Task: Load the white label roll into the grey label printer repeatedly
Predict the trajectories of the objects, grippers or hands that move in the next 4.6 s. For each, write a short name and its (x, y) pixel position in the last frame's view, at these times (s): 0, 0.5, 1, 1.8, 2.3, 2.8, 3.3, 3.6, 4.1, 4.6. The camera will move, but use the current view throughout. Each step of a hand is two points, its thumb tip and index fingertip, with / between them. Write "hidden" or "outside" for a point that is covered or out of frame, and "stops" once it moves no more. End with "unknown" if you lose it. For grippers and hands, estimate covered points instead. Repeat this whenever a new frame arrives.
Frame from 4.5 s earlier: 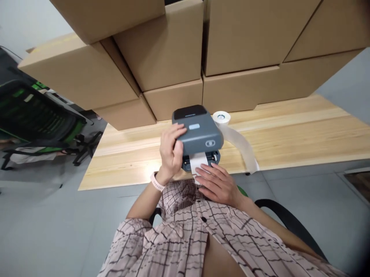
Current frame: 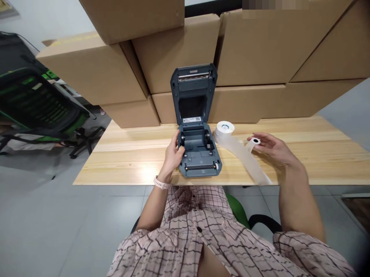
grey label printer: (197, 138) (198, 141) (199, 144) (196, 131) stops
large white label roll: (225, 132) (225, 132) (198, 136) (192, 142) (193, 141) (194, 141) (195, 142) stops
right hand: (254, 145)/(254, 135) (224, 139)/(217, 125) (203, 147)/(195, 131) (196, 172)/(190, 161) (190, 177)/(184, 166) (193, 176)/(186, 166) (193, 180)/(184, 166) (192, 180)/(185, 167) (209, 177)/(204, 177) (216, 52)/(203, 60)

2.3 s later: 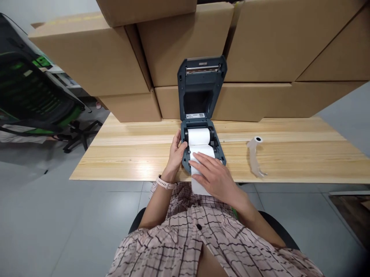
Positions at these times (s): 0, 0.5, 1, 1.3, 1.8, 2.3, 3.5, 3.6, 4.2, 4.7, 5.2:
grey label printer: (200, 127) (200, 127) (200, 127) (200, 126) (199, 127) (199, 125) (201, 144) (201, 144) (200, 142) (201, 143) (203, 142)
large white label roll: (199, 137) (200, 137) (200, 138) (200, 138) (200, 138) (201, 140) (208, 183) (208, 183) (208, 184) (214, 183) (214, 183)
left hand: (186, 141)/(181, 128) (186, 142)/(181, 128) (187, 146)/(178, 135) (194, 154)/(180, 139) (211, 167)/(209, 149) (207, 185)/(215, 178) (194, 158)/(181, 142) (194, 158)/(181, 142) (204, 184)/(204, 184) (180, 173)/(181, 166) (182, 161)/(178, 142)
right hand: (194, 174)/(188, 162) (197, 172)/(189, 162) (197, 176)/(188, 163) (196, 176)/(189, 163) (215, 173)/(210, 174) (227, 44)/(212, 52) (218, 159)/(222, 139) (218, 159)/(222, 138) (208, 155)/(203, 154) (224, 160)/(221, 144) (239, 159)/(228, 138)

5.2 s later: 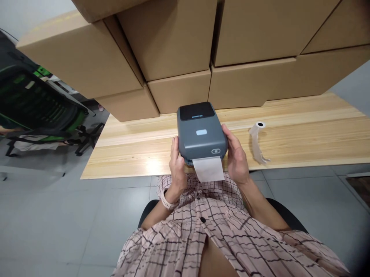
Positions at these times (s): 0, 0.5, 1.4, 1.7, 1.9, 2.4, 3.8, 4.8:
grey label printer: (201, 133) (196, 118) (198, 113) (198, 114) (199, 119) (198, 121) (198, 116) (198, 118)
large white label roll: (208, 169) (208, 169) (196, 131) (197, 131) (217, 118) (224, 115) stops
small white paper roll: (260, 126) (260, 126) (260, 126) (260, 126) (260, 126) (260, 126) (198, 139) (198, 138)
left hand: (178, 154)/(174, 135) (185, 132)/(177, 119) (182, 137)/(180, 120) (183, 137)/(182, 121) (183, 137)/(181, 121) (182, 137)/(180, 120) stops
right hand: (236, 147)/(224, 126) (213, 72)/(223, 32) (192, 139)/(184, 122) (197, 139)/(182, 120) (219, 128)/(197, 99) (222, 121)/(215, 104) (196, 143)/(186, 134) (202, 155)/(190, 150)

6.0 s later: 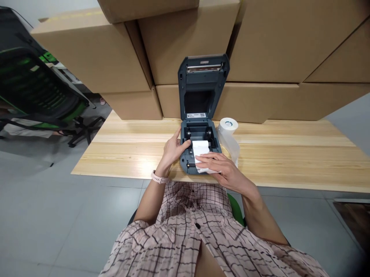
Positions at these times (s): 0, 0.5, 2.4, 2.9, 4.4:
grey label printer: (199, 127) (200, 126) (201, 143) (202, 142) (204, 142)
small white paper roll: (201, 147) (201, 147) (205, 183) (245, 148) (245, 148)
left hand: (190, 140)/(181, 127) (192, 140)/(181, 126) (201, 175)/(171, 147) (194, 157)/(179, 138) (177, 144)/(176, 139)
right hand: (207, 168)/(194, 166) (209, 168)/(194, 166) (216, 159)/(207, 153) (214, 160)/(210, 154) (247, 152)/(241, 121)

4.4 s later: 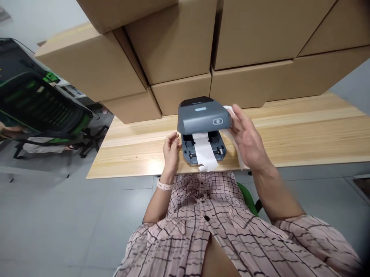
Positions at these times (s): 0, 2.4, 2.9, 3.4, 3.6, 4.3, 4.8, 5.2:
grey label printer: (202, 129) (198, 123) (199, 120) (197, 115) (198, 115) (198, 113) (198, 116) (198, 116)
large white label roll: (228, 112) (228, 112) (224, 114) (195, 128) (195, 130) stops
left hand: (178, 137)/(177, 134) (184, 134)/(182, 116) (185, 133)/(179, 116) stops
right hand: (242, 131)/(233, 104) (253, 132)/(249, 112) (226, 122)/(221, 110) (200, 140)/(192, 129) (201, 140)/(192, 132) (194, 139)/(189, 129) (197, 160)/(189, 149) (197, 163)/(191, 151)

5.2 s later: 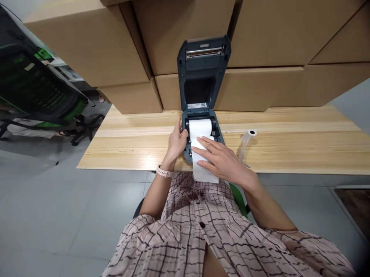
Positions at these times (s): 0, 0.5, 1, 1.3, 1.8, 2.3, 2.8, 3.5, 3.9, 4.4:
grey label printer: (201, 115) (202, 114) (205, 122) (204, 133) (204, 131) (202, 132) (204, 133) (204, 134) (204, 133) (204, 118)
large white label roll: (200, 129) (201, 128) (205, 154) (207, 173) stops
left hand: (184, 130)/(181, 113) (202, 152)/(180, 133) unknown
right hand: (196, 163)/(190, 150) (251, 77)/(239, 80) (256, 75)/(220, 77) (220, 143)/(217, 132) (219, 144)/(221, 121) (220, 142)/(221, 123) (217, 145)/(211, 135) (228, 149)/(222, 134) (234, 153)/(225, 136) (245, 82)/(224, 69)

